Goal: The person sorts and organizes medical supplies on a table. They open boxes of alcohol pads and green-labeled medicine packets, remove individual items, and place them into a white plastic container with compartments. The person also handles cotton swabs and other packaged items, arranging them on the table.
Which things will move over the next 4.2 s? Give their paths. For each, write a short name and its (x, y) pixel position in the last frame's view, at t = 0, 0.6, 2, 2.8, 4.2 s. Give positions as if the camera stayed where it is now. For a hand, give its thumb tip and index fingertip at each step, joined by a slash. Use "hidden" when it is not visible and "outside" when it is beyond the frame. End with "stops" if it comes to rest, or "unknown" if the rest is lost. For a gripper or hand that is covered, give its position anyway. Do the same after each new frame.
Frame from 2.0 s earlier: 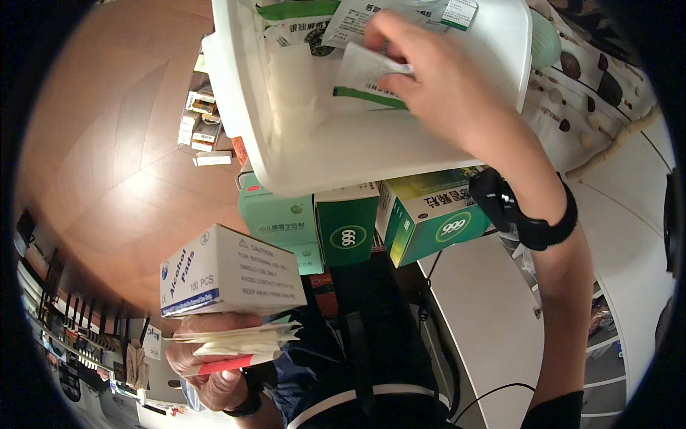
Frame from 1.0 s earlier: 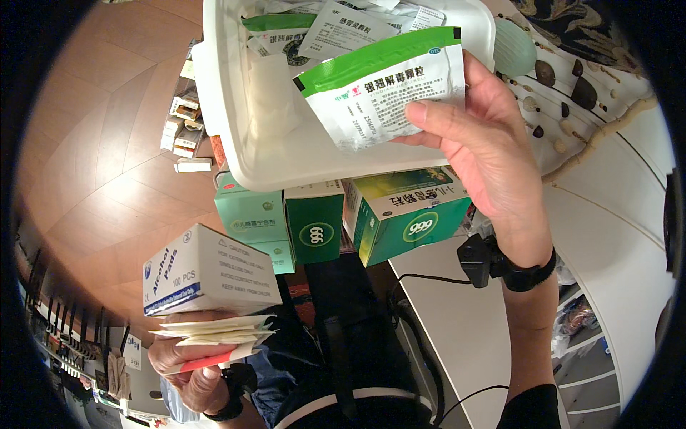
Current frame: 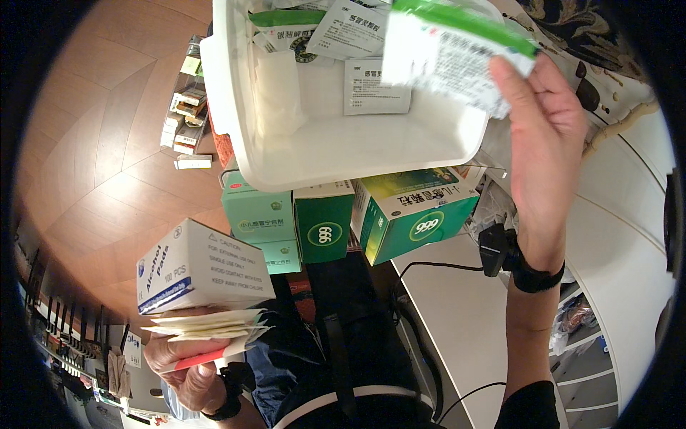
Alcohol Pads box: (202, 270) (205, 270) (222, 268) (231, 266) (250, 261)
stack of white wrapped bandages: (210, 324) (214, 324) (230, 318) (236, 316) (230, 318)
flat red, white and blue packet: (204, 357) (210, 358) (227, 357) (235, 356) (254, 360)
green-topped medicine sachet with printed text: (457, 56) (360, 89) (340, 88) (381, 69) (503, 222)
left hand: (210, 373)/(215, 335) (217, 372)/(218, 334) (234, 373)/(232, 331) (242, 372)/(239, 331) (240, 386)/(222, 336)
right hand: (497, 68)/(486, 45) (388, 102)/(398, 65) (373, 81)/(363, 57) (420, 72)/(411, 55) (499, 235)/(525, 196)

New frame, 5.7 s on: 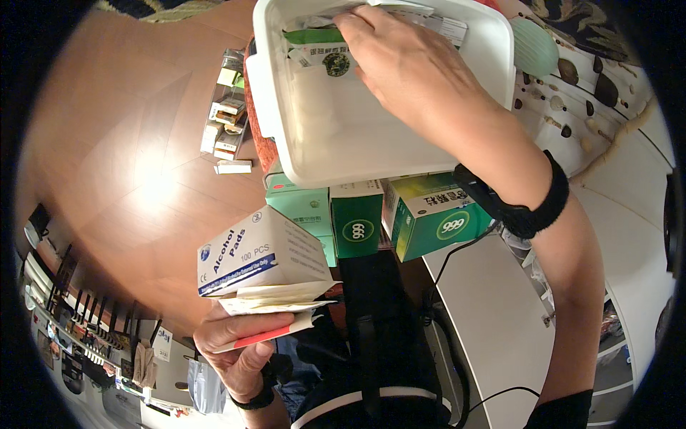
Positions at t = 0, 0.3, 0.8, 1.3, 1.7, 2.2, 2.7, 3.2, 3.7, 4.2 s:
Alcohol Pads box: (264, 255) (261, 253) (266, 253) (269, 255) (273, 255) (280, 253) (285, 251) stops
stack of white wrapped bandages: (277, 298) (269, 296) (276, 297) (278, 297) (280, 297) (304, 303) (309, 299) (307, 297) stops
flat red, white and blue packet: (264, 335) (260, 332) (267, 333) (268, 333) (272, 334) (284, 340) (291, 338) stops
green-topped medicine sachet with round emblem: (322, 50) (339, 56) (351, 74) (397, 114) (412, 112) (412, 112) (412, 112) (412, 112) (412, 112) (403, 107)
bunch of white medicine sachets: (423, 21) (423, 21) (423, 21) (423, 21) (423, 21) (393, 49) (401, 65) (389, 63) (437, 119) (413, 115)
left hand: (273, 352)/(278, 314) (268, 348)/(274, 312) (276, 352)/(279, 314) (277, 349)/(278, 310) (280, 351)/(282, 311) (296, 357)/(295, 314) (303, 358)/(303, 313) stops
right hand: (377, 55)/(357, 16) (365, 70)/(371, 35) (389, 92)/(375, 70) (438, 107)/(411, 85) (459, 84)/(453, 40) (432, 60)/(434, 53) (433, 69)/(422, 49) (407, 67)/(395, 38) (469, 108)/(455, 92) (429, 119)/(415, 85)

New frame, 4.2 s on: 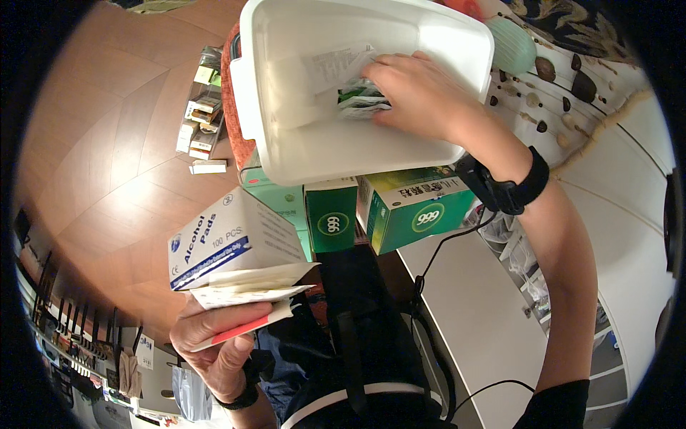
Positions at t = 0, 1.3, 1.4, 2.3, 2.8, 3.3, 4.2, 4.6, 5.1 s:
Alcohol Pads box: (236, 242) (305, 268) (333, 271) (289, 398) (235, 334) (244, 333) (262, 334) (269, 328) (260, 321)
stack of white wrapped bandages: (252, 286) (304, 315) (344, 318) outside (269, 381) (284, 383) (304, 387) (307, 385) (304, 377)
flat red, white and blue packet: (242, 327) (286, 352) (320, 350) (271, 388) (246, 406) (255, 409) (270, 411) (273, 408) (270, 401)
bunch of white medicine sachets: (367, 104) (464, 240) (453, 240) (411, 329) (426, 244) (399, 172) hidden hidden (395, 178)
large green 999 medicine box: (415, 209) (415, 209) (415, 209) (317, 279) (268, 249) (270, 253) (259, 252) (257, 251) (262, 254)
white paper slips: (339, 68) (339, 68) (339, 68) (339, 68) (339, 68) (339, 68) (279, 64) (323, 87) (504, 165)
left hand: (252, 345)/(251, 303) (299, 373)/(292, 327) (330, 364)/(328, 326) (300, 424)/(279, 385) (270, 412)/(255, 386) (280, 417)/(267, 387) (288, 406)/(285, 393) (296, 396)/(300, 390) (289, 410)/(287, 383)
right hand: (384, 108)/(370, 75) (455, 255)/(448, 209) (447, 258)/(436, 213) (404, 354)/(392, 312) (406, 268)/(413, 211) (400, 197)/(415, 166) (325, 57)/(297, 32) (327, 52)/(311, 43) (490, 172)/(496, 159)

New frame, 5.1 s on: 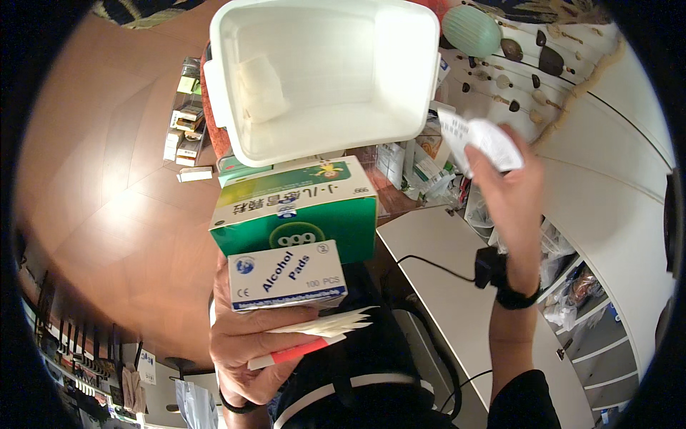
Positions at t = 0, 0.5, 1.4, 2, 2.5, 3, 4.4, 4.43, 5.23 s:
Alcohol Pads box: (287, 277) (286, 274) (281, 289) (240, 303) (273, 280) (353, 228) (370, 34) (369, 35) (377, 78)
stack of white wrapped bandages: (327, 324) (317, 316) (321, 336) (284, 348) (320, 324) (391, 284) (301, 120) (301, 122) (320, 150)
flat red, white and blue packet: (297, 351) (294, 347) (292, 359) (254, 373) (291, 359) (354, 322) (274, 183) (276, 185) (289, 210)
large green 999 medicine box: (295, 211) (307, 213) (300, 220) (376, 203) (399, 196) (385, 174) stops
white paper slips: (478, 143) (445, 159) hidden hidden hidden hidden hidden hidden hidden
left hand: (315, 356)/(311, 333) (309, 357)/(308, 326) (308, 367)/(309, 343) (265, 388)/(268, 356) (302, 369)/(306, 335) (364, 332)/(377, 299) (286, 181)/(289, 145) (290, 182)/(293, 147) (305, 215)/(313, 177)
right hand: (468, 149)/(473, 139) (440, 163)/(450, 161) (385, 265)/(366, 181) (403, 247)/(430, 174) (428, 228)/(428, 173) (389, 269)/(373, 177) (342, 95)/(353, 34) (341, 94)/(350, 30) (386, 145)/(403, 35)

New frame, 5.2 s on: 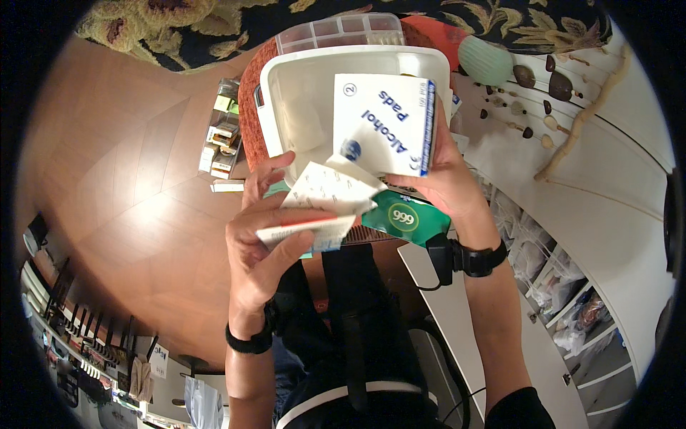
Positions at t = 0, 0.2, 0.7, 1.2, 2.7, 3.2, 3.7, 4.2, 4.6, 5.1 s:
Alcohol Pads box: (384, 124) (390, 145) (361, 164) (394, 129) (435, 211) (372, 167) (427, 155) (524, 151) (521, 163) (454, 352)
stack of white wrapped bandages: (332, 190) (338, 215) (376, 236) (276, 159) (316, 184) (338, 193) (362, 203) (466, 196) (487, 211) (399, 409)
flat red, white and blue packet: (308, 235) (308, 258) (343, 275) (278, 224) (313, 243) (336, 252) (349, 264) (362, 111) (367, 104) (367, 104)
left hand: (319, 240)/(327, 210) (321, 273)/(329, 233) (357, 287)/(367, 251) (264, 226)/(267, 194) (306, 245)/(290, 213) (330, 251)/(321, 222) (346, 263)/(341, 232) (338, 104)/(333, 78) (362, 104)/(358, 70) (397, 390)/(314, 282)
right hand: (388, 184)/(408, 80) (395, 199)/(399, 94) (428, 166)/(374, 104) (437, 154)/(441, 108) (459, 240)/(445, 177) (388, 204)/(388, 147) (435, 198)/(437, 152) (527, 189)/(531, 154) (525, 199)/(524, 158) (458, 394)/(482, 306)

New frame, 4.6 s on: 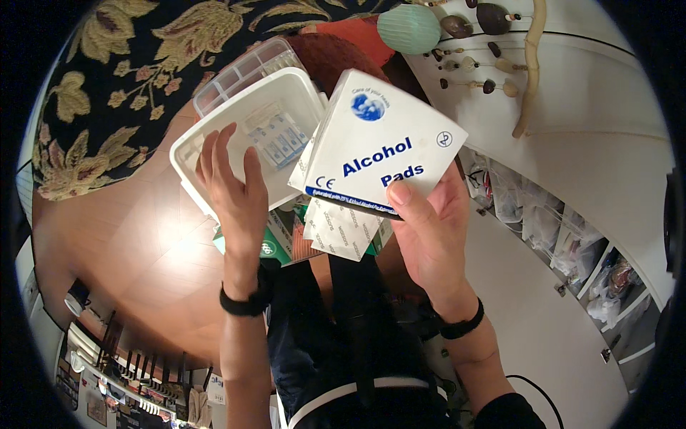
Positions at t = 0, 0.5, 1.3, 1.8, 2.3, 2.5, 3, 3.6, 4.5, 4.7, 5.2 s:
Alcohol Pads box: (384, 145) (240, 360) hidden hidden hidden hidden hidden outside outside outside hidden
stack of white wrapped bandages: (341, 220) (267, 404) outside outside outside outside outside stops
left hand: (248, 148)/(231, 123) (281, 391)/(182, 303) unknown
right hand: (389, 190)/(403, 134) (259, 399)/(263, 328) unknown

